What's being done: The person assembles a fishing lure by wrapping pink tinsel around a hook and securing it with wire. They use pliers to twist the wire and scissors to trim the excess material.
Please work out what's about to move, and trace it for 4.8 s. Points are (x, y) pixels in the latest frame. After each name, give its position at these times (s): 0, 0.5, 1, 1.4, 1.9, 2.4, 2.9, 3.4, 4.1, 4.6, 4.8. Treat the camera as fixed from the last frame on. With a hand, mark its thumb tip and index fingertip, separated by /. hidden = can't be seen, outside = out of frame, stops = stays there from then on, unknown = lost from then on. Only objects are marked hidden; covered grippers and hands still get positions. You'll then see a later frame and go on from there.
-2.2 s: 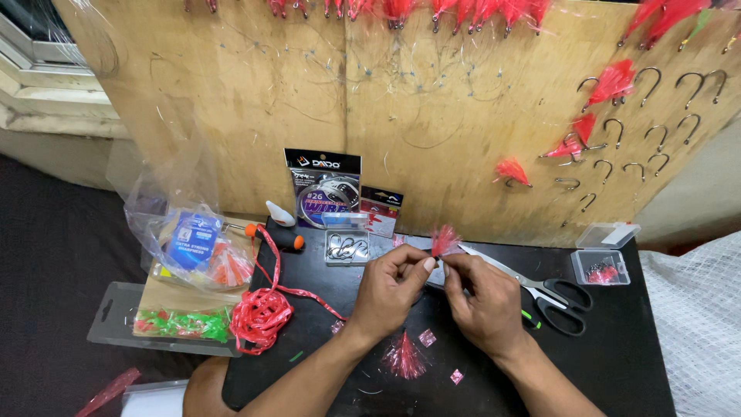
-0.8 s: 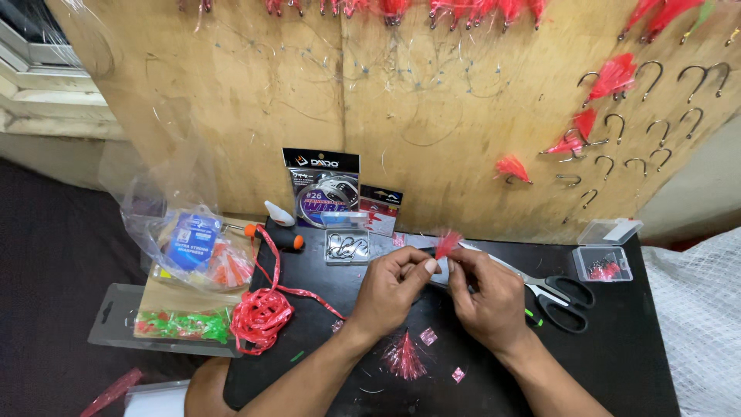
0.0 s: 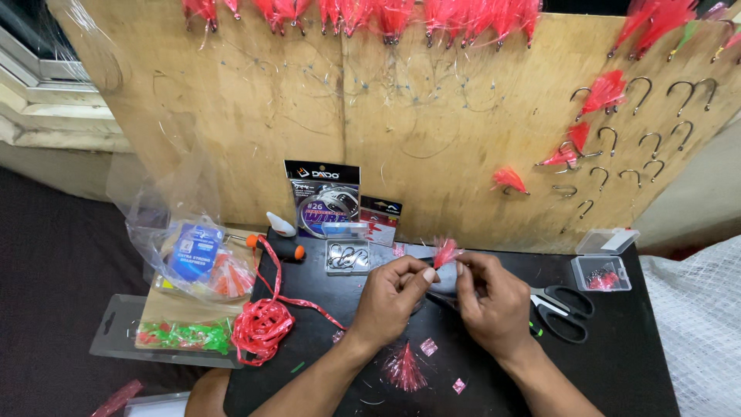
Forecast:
right hand: (462, 266)/(459, 260) (449, 273)/(448, 268) (447, 275)/(444, 270) (448, 275)/(445, 270) (465, 261)/(464, 254) (448, 277)/(445, 271) (446, 278)/(442, 273) (452, 272)/(451, 266) (461, 270)/(459, 264) (451, 273)/(449, 268) (475, 254)/(475, 250)

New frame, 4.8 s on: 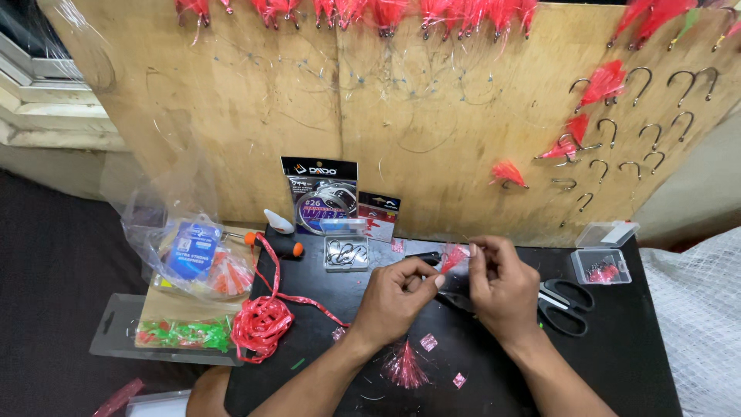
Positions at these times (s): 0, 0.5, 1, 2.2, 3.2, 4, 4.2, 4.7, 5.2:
pink tinsel lure: (453, 257) (425, 234) (412, 226) (408, 222) (403, 295) (413, 285) (419, 279) (414, 265) (416, 266)
pink tinsel lure: (404, 366) (404, 366) (404, 366) (453, 345) (543, 304) (561, 301) (560, 301) (555, 308) (555, 304)
left hand: (441, 278)/(437, 290) (411, 254)/(423, 260) (403, 251)/(413, 255) (388, 238)/(403, 243) (360, 291)/(397, 244) (366, 246)/(385, 241) (346, 240)/(374, 231) (330, 243)/(364, 216) (340, 272)/(369, 220)
right hand: (475, 250)/(475, 246) (452, 269)/(454, 264) (447, 273)/(448, 267) (466, 295)/(465, 309) (524, 255)/(518, 250) (531, 261)/(519, 256) (528, 266)/(512, 260) (533, 277)/(519, 260) (535, 272)/(521, 255)

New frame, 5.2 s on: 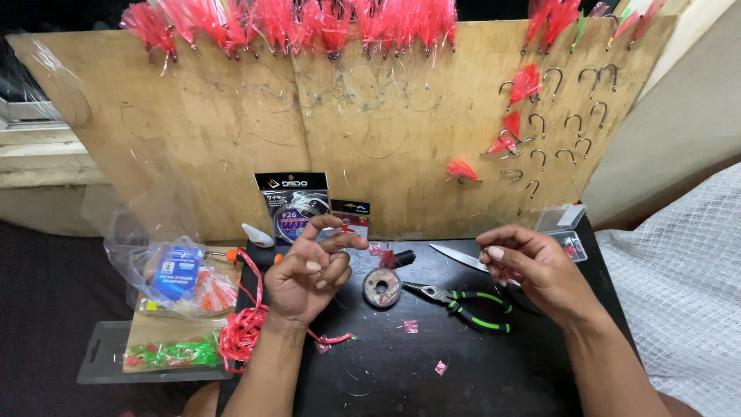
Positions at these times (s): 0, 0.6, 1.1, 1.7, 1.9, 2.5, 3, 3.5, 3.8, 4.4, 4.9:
pink tinsel lure: (384, 257) (389, 256) (397, 259) (404, 258) (398, 273) (384, 254) (375, 267) (360, 268) (361, 274) (369, 298) (373, 306)
pink tinsel lure: (502, 273) (489, 282) (478, 290) (453, 240) (466, 253) (436, 270) (416, 271) stops
black-handled scissors: (477, 263) (477, 263) (477, 263) (477, 263) (477, 263) (477, 263) (477, 263) (496, 283) (489, 289) (439, 277) (427, 284)
left hand: (314, 270)/(338, 220) (310, 247)/(360, 214) (361, 262)/(368, 233) (363, 250)/(361, 242) (358, 246)/(355, 237) (345, 235)/(319, 216) (344, 237)/(334, 230) (352, 241)/(341, 230) (357, 244)/(338, 231) (374, 260)/(360, 234) (387, 273)/(374, 240)
right hand: (494, 253)/(481, 240) (487, 299)/(448, 257) (481, 257)/(464, 257) (520, 232)/(506, 228) (521, 229)/(508, 226) (522, 229)/(510, 230) (535, 262)/(532, 269) (528, 299)/(534, 284) (532, 311)/(534, 287) (484, 292)/(491, 259) (476, 300)/(480, 267)

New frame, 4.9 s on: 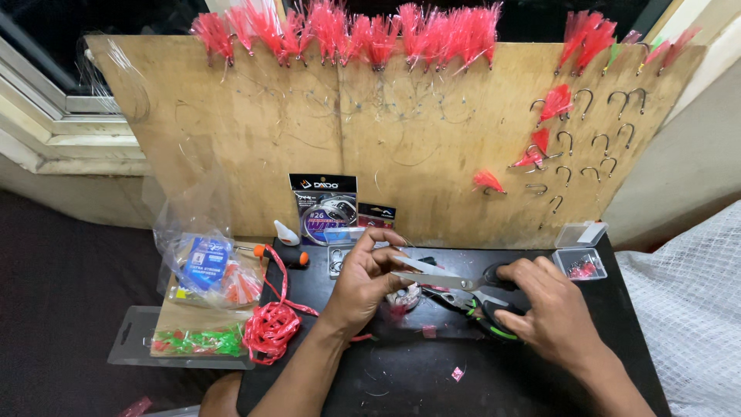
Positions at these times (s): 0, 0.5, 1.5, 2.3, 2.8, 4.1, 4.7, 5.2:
pink tinsel lure: (397, 309) (399, 320) (404, 313) (402, 310) (414, 288) (382, 273) (429, 266) (433, 270)
pink tinsel lure: (437, 279) (437, 279) (437, 279) (432, 280) (428, 281) (430, 277) (495, 261) (496, 261)
black-handled scissors: (468, 284) (465, 284) (517, 292) (492, 277) stops
green and black pliers: (471, 308) (471, 308) (471, 308) (471, 311) (470, 314) (495, 326) stops
left hand: (412, 278)/(400, 245) (414, 278)/(397, 243) (409, 259)/(393, 231) (406, 257)/(391, 231) (383, 242)/(364, 211) (359, 226)/(344, 205) (393, 256)/(386, 246) (394, 256)/(395, 262)
right hand: (496, 312)/(502, 279) (492, 312)/(501, 287) (545, 315)/(552, 296) (419, 306)/(418, 298) (437, 290)/(430, 285) (461, 246)/(454, 253) (523, 226)/(515, 234) (522, 226)/(514, 234)

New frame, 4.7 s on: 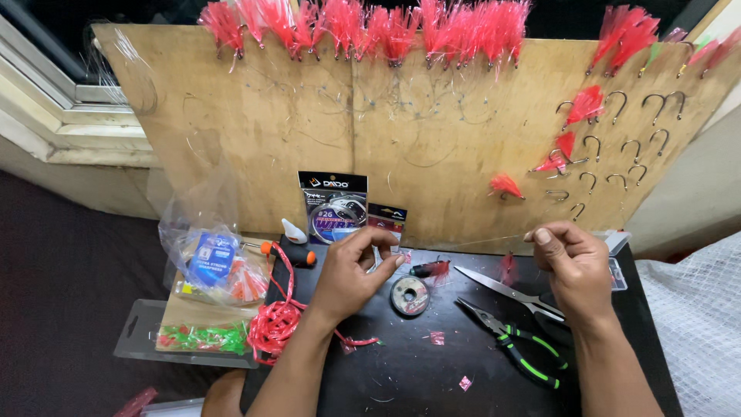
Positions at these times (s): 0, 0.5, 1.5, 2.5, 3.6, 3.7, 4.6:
pink tinsel lure: (439, 271) (443, 276) (426, 271) (428, 281) (436, 284) (440, 285) (448, 301)
pink tinsel lure: (508, 268) (509, 267) (483, 267) (487, 269) (488, 260) stops
left hand: (403, 259)/(395, 249) (403, 260)/(404, 267) (386, 237)/(387, 235) (349, 227)/(350, 230) (355, 230)/(355, 233) (359, 231)/(358, 238) (414, 267)/(412, 272)
right hand: (540, 232)/(531, 240) (539, 233)/(530, 241) (520, 242)/(512, 247) (532, 244)/(526, 254) (588, 240)/(587, 260) (600, 243)/(592, 258) (474, 263)/(472, 258)

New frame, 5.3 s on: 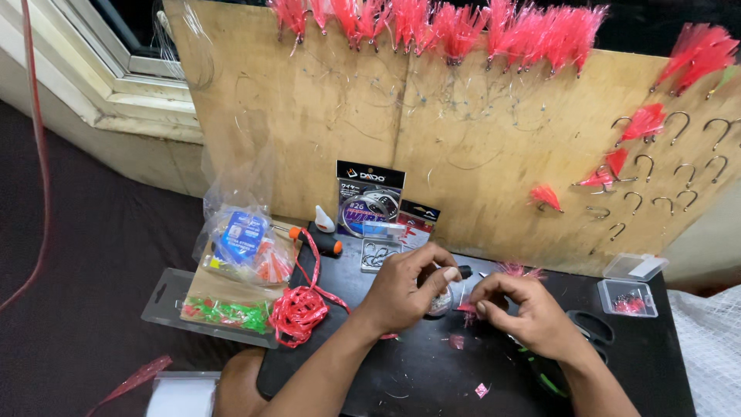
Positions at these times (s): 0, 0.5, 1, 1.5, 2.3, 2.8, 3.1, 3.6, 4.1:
left hand: (453, 272)/(454, 273) (468, 288)/(471, 282) (419, 273)/(432, 265) (392, 261)/(406, 254) (421, 262)/(423, 259) (428, 270)/(433, 268) (442, 283)/(443, 279) (425, 360)/(436, 363) (415, 349)/(423, 353)
right hand: (477, 304)/(473, 306) (474, 294)/(469, 285) (483, 282)/(489, 276) (382, 335)/(390, 330) (452, 264)/(451, 264) (436, 269)/(437, 257) (426, 286)/(417, 275) (322, 259)/(336, 247) (315, 243)/(322, 233)

